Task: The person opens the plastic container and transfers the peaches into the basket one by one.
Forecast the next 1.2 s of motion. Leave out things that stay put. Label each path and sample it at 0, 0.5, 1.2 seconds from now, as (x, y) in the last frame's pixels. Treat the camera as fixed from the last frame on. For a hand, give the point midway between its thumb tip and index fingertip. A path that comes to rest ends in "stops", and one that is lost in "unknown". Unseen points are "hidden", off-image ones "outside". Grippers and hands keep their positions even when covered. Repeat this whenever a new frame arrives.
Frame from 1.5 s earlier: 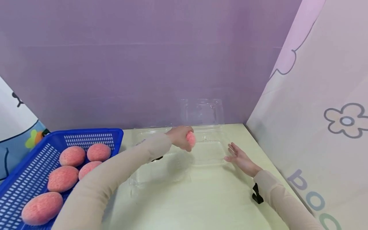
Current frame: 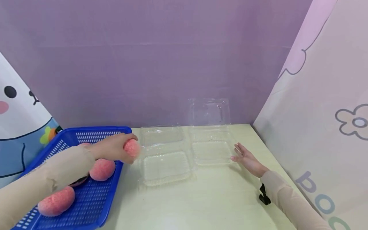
pink peach: (132, 149) (106, 163) hidden
left hand: (134, 151) (113, 165) unknown

